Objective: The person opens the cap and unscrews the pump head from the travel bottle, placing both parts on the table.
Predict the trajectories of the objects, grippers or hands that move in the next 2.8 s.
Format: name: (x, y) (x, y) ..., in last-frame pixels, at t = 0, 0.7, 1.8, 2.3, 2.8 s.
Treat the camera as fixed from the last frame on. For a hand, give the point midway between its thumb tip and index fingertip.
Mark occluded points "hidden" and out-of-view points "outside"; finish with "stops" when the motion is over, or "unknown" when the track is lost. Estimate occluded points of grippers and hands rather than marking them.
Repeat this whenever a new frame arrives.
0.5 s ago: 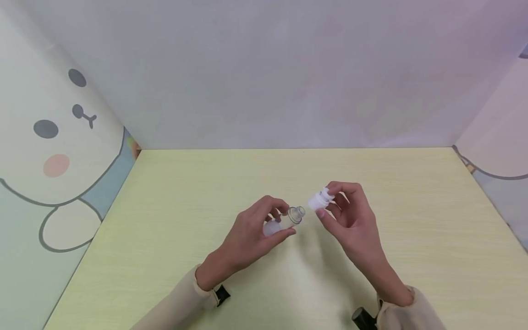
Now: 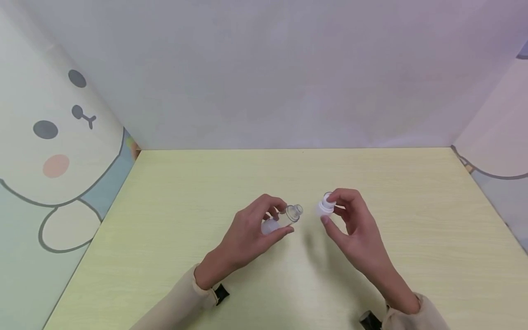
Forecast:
white pump head: (326, 206) (318, 214) (303, 218) stops
right hand: (328, 212) (316, 217) (300, 220) stops

